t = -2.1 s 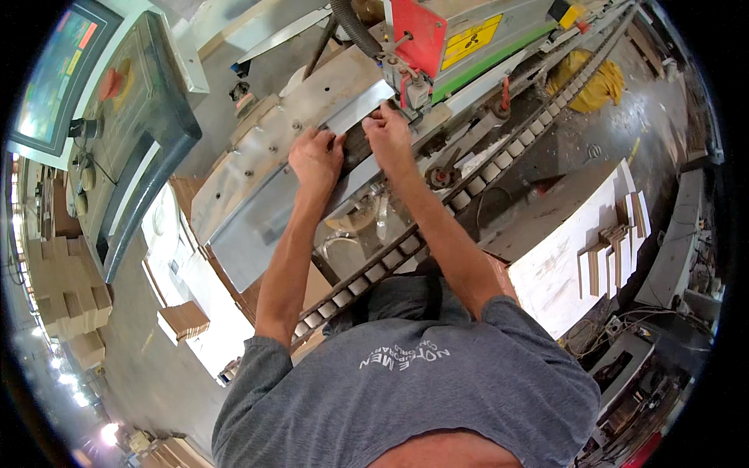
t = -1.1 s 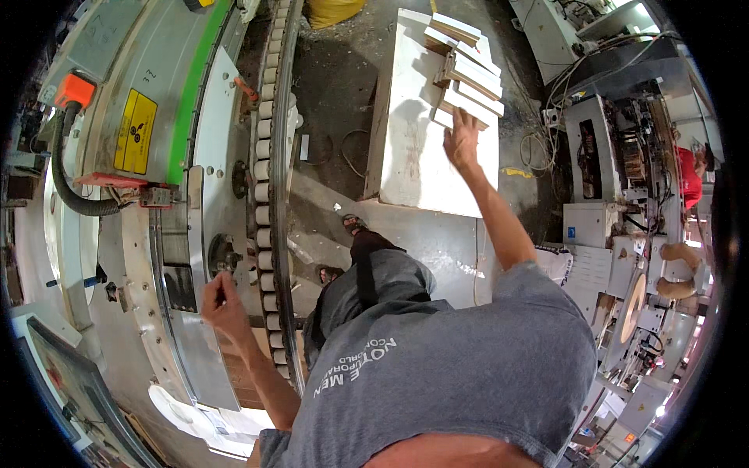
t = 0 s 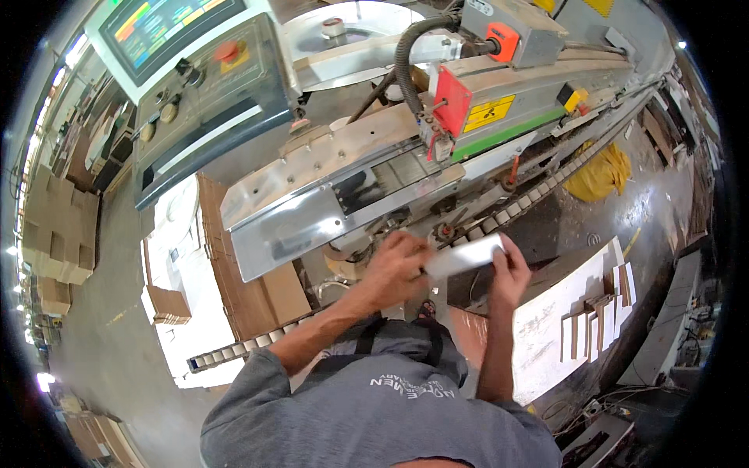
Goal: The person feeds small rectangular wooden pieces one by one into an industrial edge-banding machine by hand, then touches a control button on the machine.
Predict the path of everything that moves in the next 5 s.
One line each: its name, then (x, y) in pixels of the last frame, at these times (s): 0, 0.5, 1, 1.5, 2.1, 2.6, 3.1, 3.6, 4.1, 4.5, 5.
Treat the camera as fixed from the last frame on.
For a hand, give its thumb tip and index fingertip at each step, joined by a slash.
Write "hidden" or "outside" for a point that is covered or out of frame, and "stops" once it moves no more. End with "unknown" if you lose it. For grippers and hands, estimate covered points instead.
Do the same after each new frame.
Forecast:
small white rectangular wooden piece: (465, 256) (314, 196) (309, 190) (329, 180) (399, 145) hidden hidden hidden hidden hidden hidden
small white rectangular wooden piece: (580, 335) (580, 335) (580, 335) (580, 335) (580, 335) (580, 335) (580, 335) (580, 335) (394, 217) (319, 196) (315, 194)
left hand: (427, 278)/(434, 250) (304, 219)/(298, 204) (299, 213)/(291, 205) (310, 205)/(307, 203) (378, 173)/(373, 173) (368, 179)/(365, 174) (378, 238)/(377, 236) (406, 258)/(404, 252) (371, 253)/(368, 231) (306, 218)/(302, 205) (296, 217)/(286, 209)
right hand: (501, 253)/(504, 240) (355, 203)/(360, 187) (321, 206)/(322, 201) (334, 198)/(334, 197) (396, 169)/(399, 164) (447, 245)/(452, 228) (556, 329)/(562, 319) (546, 315)/(551, 311) (419, 215)/(409, 202) (327, 209)/(328, 204) (321, 206)/(323, 207)

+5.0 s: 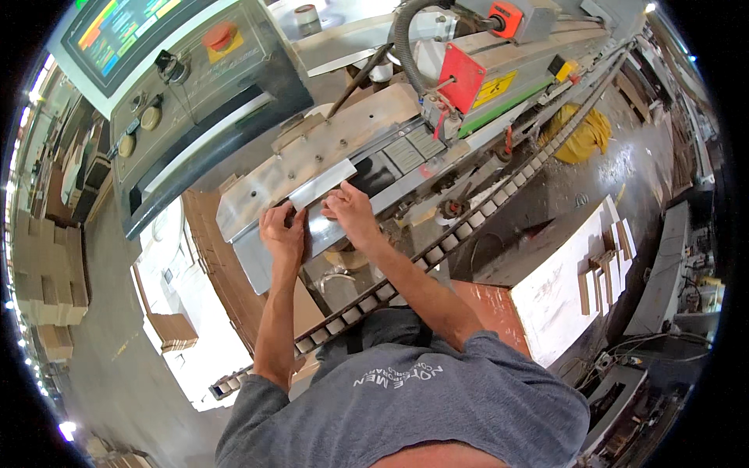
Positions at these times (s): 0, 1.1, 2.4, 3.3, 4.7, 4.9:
small white rectangular wooden piece: (322, 185) (375, 149) hidden hidden hidden hidden
small white rectangular wooden piece: (590, 291) (590, 291) (592, 287) (408, 193) (332, 171) (353, 157)
left hand: (302, 211)/(291, 204) (354, 173)/(347, 175) (423, 224)/(424, 221) (379, 226)/(377, 206) (312, 198)/(305, 197) (332, 182)/(325, 185)
right hand: (330, 196)/(331, 197) (378, 161)/(379, 164) (573, 292)/(586, 277) (425, 202)/(417, 193) (343, 181)/(344, 184) (363, 165)/(364, 171)

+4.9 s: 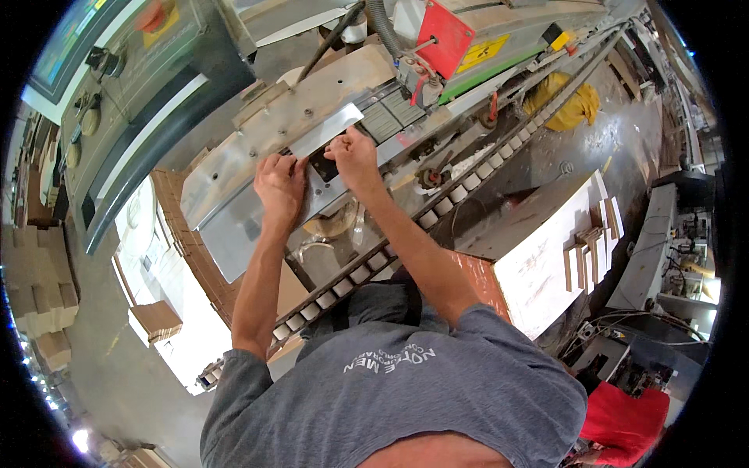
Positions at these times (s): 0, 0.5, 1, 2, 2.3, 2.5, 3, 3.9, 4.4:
small white rectangular wooden piece: (324, 132) (393, 89) hidden hidden hidden hidden hidden hidden hidden
small white rectangular wooden piece: (573, 268) (573, 268) (573, 268) (553, 252) (452, 196) (327, 176) (280, 168) (296, 153) (353, 109)
left hand: (302, 159)/(295, 162) (370, 115)/(356, 119) (300, 126)/(299, 120) (416, 209)/(418, 187) (405, 234)/(409, 207) (308, 211)/(302, 192) (264, 202)/(252, 195) (277, 182)/(270, 183) (342, 130)/(333, 134)
right hand: (336, 138)/(337, 144) (380, 132)/(384, 117) (480, 227)/(486, 214) (538, 248)/(541, 245) (441, 199)/(428, 195) (345, 195)/(340, 177) (289, 182)/(292, 168) (303, 167)/(308, 170) (353, 141)/(359, 122)

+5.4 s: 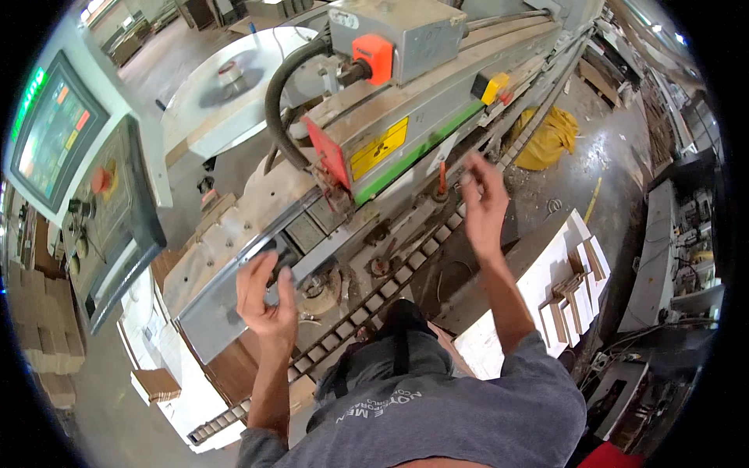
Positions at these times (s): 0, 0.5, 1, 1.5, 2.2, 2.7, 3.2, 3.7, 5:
left hand: (281, 275)/(272, 261) (308, 139)/(290, 125) (269, 270)/(259, 272) (269, 294)/(258, 299) (275, 295)/(259, 302) (273, 267)/(255, 271) (299, 159)/(288, 151) (316, 111)/(308, 100) (395, 297)/(387, 254)
right hand: (466, 178)/(469, 158) (499, 28)/(502, 13) (491, 27)/(487, 22) (498, 32)/(491, 28) (498, 31)/(490, 25) (492, 24)/(487, 20) (492, 27)/(487, 20) (488, 92)/(497, 72) (468, 314)/(463, 302)

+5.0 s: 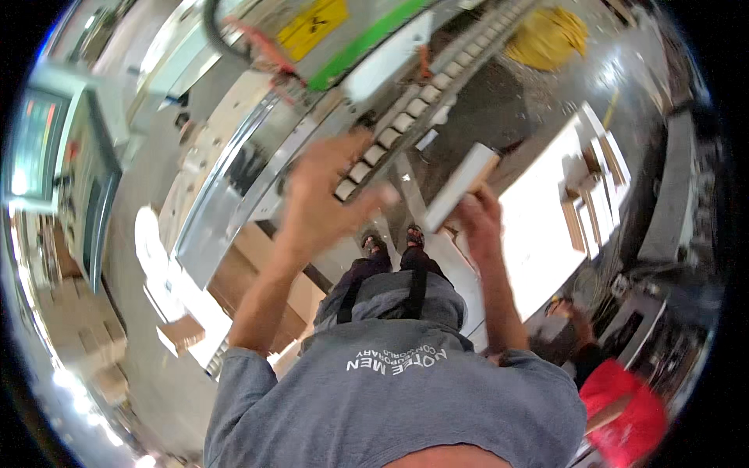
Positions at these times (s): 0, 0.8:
small white rectangular wooden piece: (461, 187) (241, 161)
left hand: (366, 175)/(348, 124) (235, 192)/(220, 183)
right hand: (468, 200)/(462, 187) (246, 178)/(257, 157)

